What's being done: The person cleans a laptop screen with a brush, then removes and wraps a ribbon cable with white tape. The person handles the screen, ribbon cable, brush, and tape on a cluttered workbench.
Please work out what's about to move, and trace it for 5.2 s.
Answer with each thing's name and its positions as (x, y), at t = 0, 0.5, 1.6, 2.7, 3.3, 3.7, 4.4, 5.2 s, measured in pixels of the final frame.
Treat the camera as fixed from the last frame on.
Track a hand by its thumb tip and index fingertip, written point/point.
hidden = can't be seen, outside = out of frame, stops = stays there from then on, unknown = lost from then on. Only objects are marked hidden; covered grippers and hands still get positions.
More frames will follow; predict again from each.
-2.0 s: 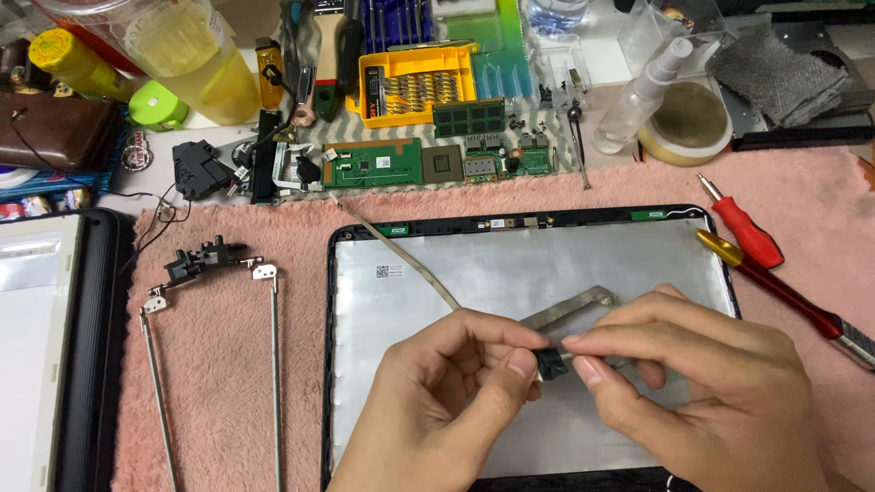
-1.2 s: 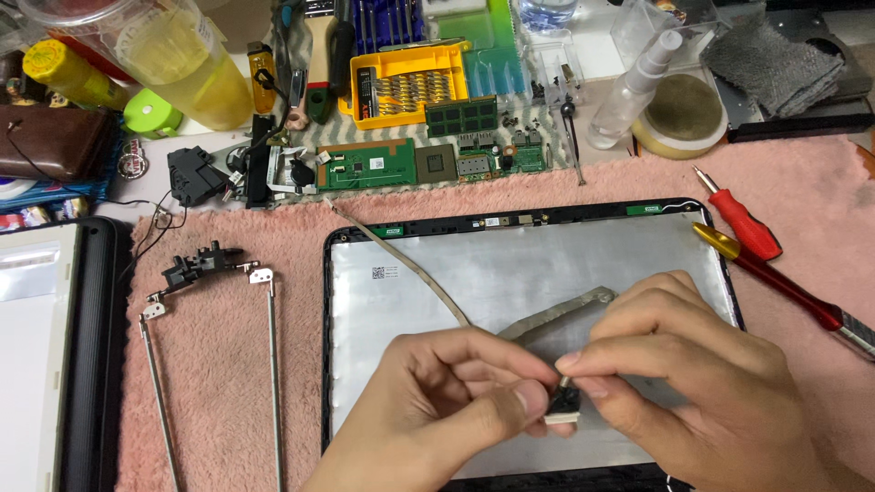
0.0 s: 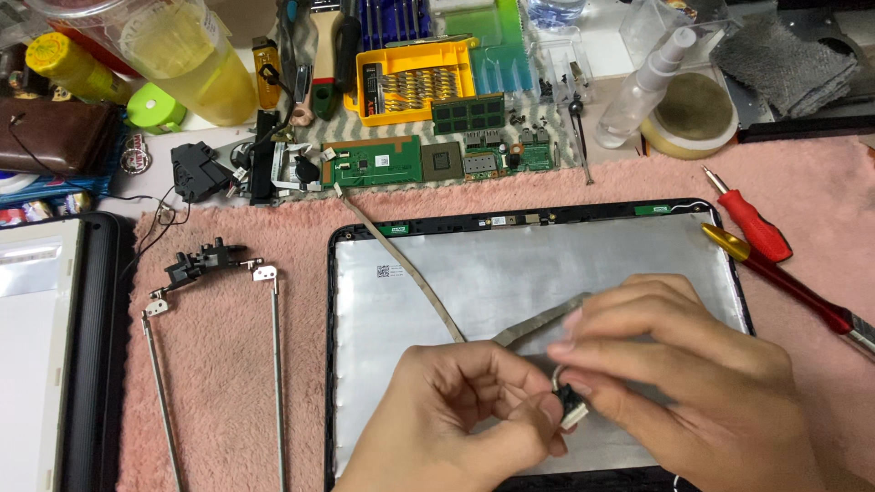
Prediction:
grey ribbon cable with connectors: (580, 301) (510, 252) (509, 260) (496, 261) (491, 279) (507, 280) (527, 304) (522, 282)
left hand: (563, 409)/(558, 413) (547, 369)/(545, 360) (556, 385)/(546, 381) (551, 368)/(550, 366) (561, 375)/(557, 373) (564, 394)/(556, 383) (587, 417)/(584, 416) (566, 395)/(562, 383)
right hand: (565, 382)/(553, 353) (573, 373)/(573, 343) (573, 381)/(560, 369) (574, 364)/(561, 360) (594, 382)/(585, 388) (583, 376)/(573, 372) (602, 424)/(596, 395) (598, 393)/(577, 379)

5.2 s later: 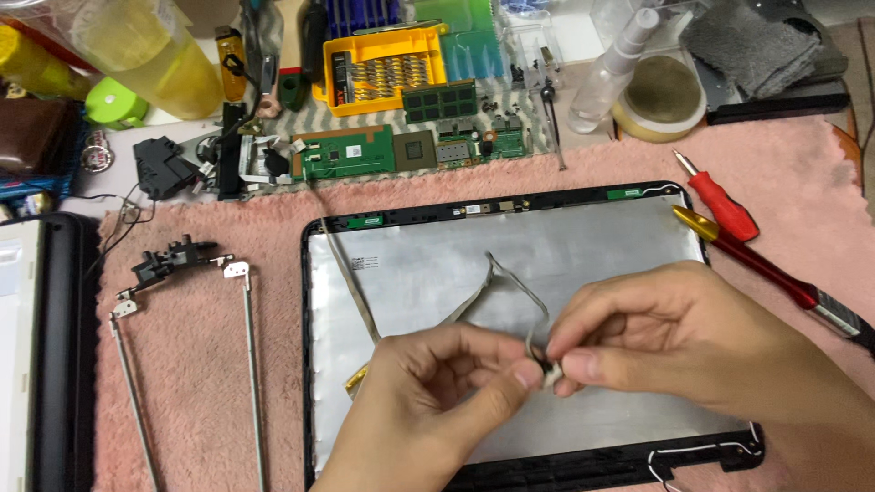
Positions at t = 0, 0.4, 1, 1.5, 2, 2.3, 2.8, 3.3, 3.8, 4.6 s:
grey ribbon cable with connectors: (492, 268) (473, 257) (449, 263) (446, 280) (466, 293) (467, 293) (480, 295) (456, 295) (469, 296) (481, 314)
piece of white tape: hidden hidden hidden hidden hidden hidden hidden (719, 358) (711, 355) (596, 376)
left hand: (536, 378)/(533, 367) (507, 357)/(512, 358) (529, 363)/(529, 343) (546, 378)/(525, 356) (540, 378)/(548, 358) (518, 355)/(517, 360) (477, 317)/(472, 322) (462, 318)/(464, 334) (500, 331)/(500, 340) (586, 416)/(588, 409)
right hand: (568, 375)/(548, 362) (535, 374)/(528, 365) (549, 361)/(539, 343) (565, 368)/(547, 361) (560, 359)/(560, 367) (553, 356)/(523, 310) (654, 296)/(638, 271) (747, 386)/(723, 357) (731, 373)/(709, 362) (614, 380)/(623, 406)

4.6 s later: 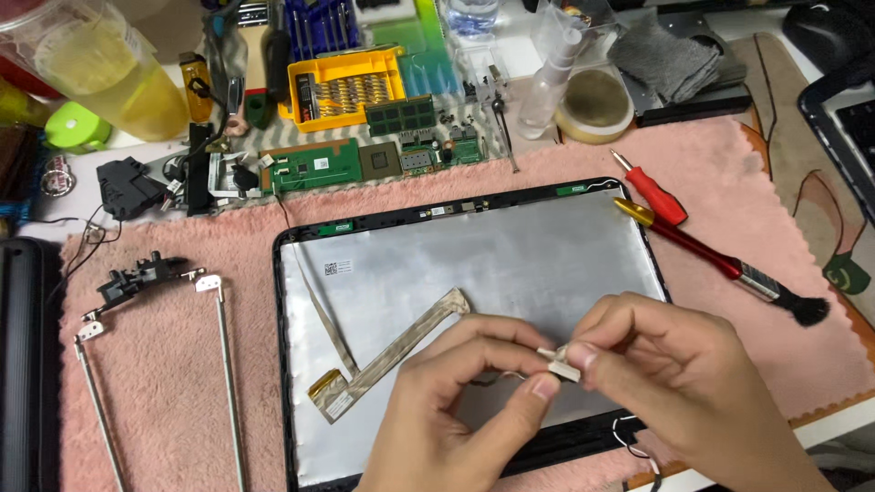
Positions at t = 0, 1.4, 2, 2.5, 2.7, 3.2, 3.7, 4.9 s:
grey ribbon cable with connectors: (453, 302) (450, 320) (447, 323) (419, 293) stops
piece of white tape: (562, 354) (572, 375) (585, 308) (567, 313) (550, 326) (537, 357) (529, 357) (537, 349)
left hand: (552, 381)/(554, 376) (527, 366)/(528, 366) (525, 357)/(527, 353) (522, 370)/(545, 341) (548, 375)/(546, 353) (532, 372)/(526, 365) (524, 366)/(519, 370) (528, 359)/(535, 351)
right hand: (578, 355)/(588, 378) (590, 375)/(559, 355) (618, 319)/(600, 324) (602, 328)/(581, 324) (577, 341)/(570, 349) (555, 377)/(543, 367) (539, 364)/(531, 371) (548, 366)/(542, 358)

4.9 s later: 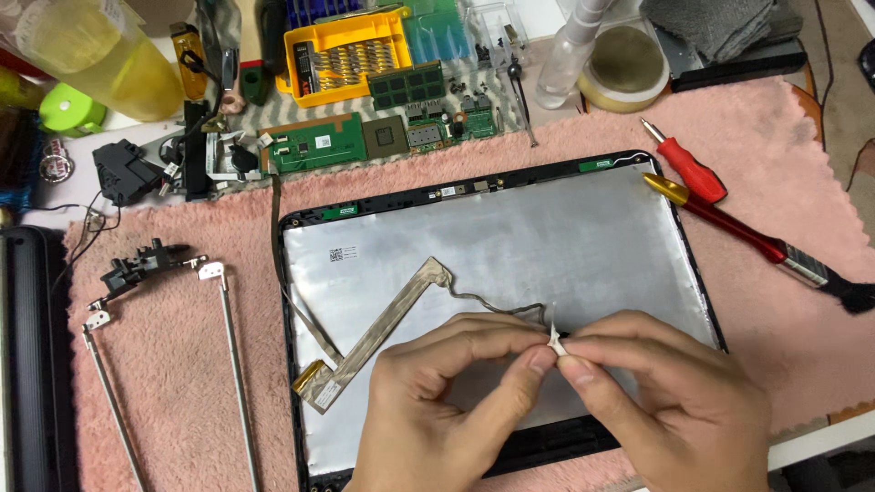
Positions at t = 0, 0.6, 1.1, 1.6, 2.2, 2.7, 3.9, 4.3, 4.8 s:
piece of white tape: (556, 343) (538, 356) (545, 364) (567, 341) (565, 363) (578, 382) (555, 385) (560, 373) (570, 371)
left hand: (546, 358)/(554, 348) (532, 356)/(517, 362) (527, 360)/(516, 366) (516, 361)/(540, 340) (557, 367)/(555, 363) (555, 385)/(550, 388) (541, 390)/(533, 367) (543, 381)/(549, 378) (552, 382)/(557, 376)
right hand: (568, 360)/(561, 351) (553, 368)/(543, 359) (567, 379)/(552, 374) (587, 351)/(571, 357) (583, 378)/(566, 369) (609, 392)/(587, 403) (778, 349)/(737, 321) (766, 346)/(711, 322) (790, 335)/(709, 318)

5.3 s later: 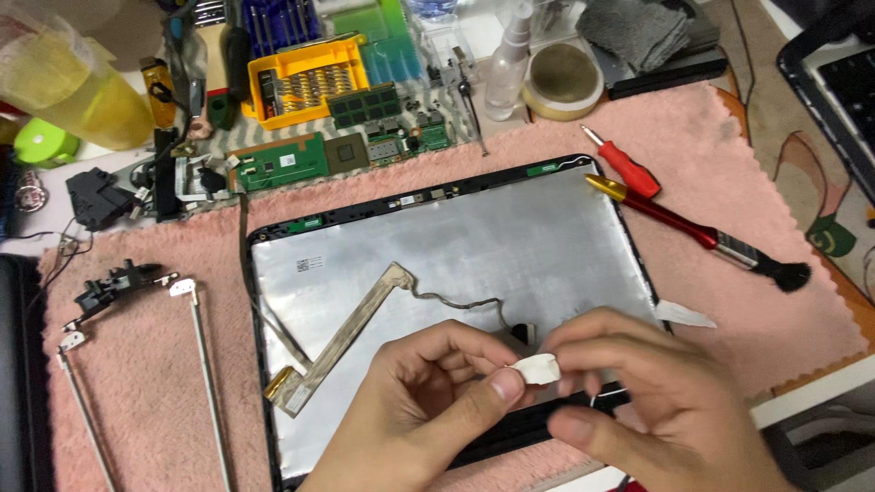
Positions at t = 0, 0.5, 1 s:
piece of white tape: (536, 369) (528, 359) (515, 348)
left hand: (516, 381)/(519, 374) (499, 374)/(514, 368) (485, 355)/(510, 355)
right hand: (550, 408)/(552, 392) (547, 375)/(540, 372) (560, 352)/(534, 336)

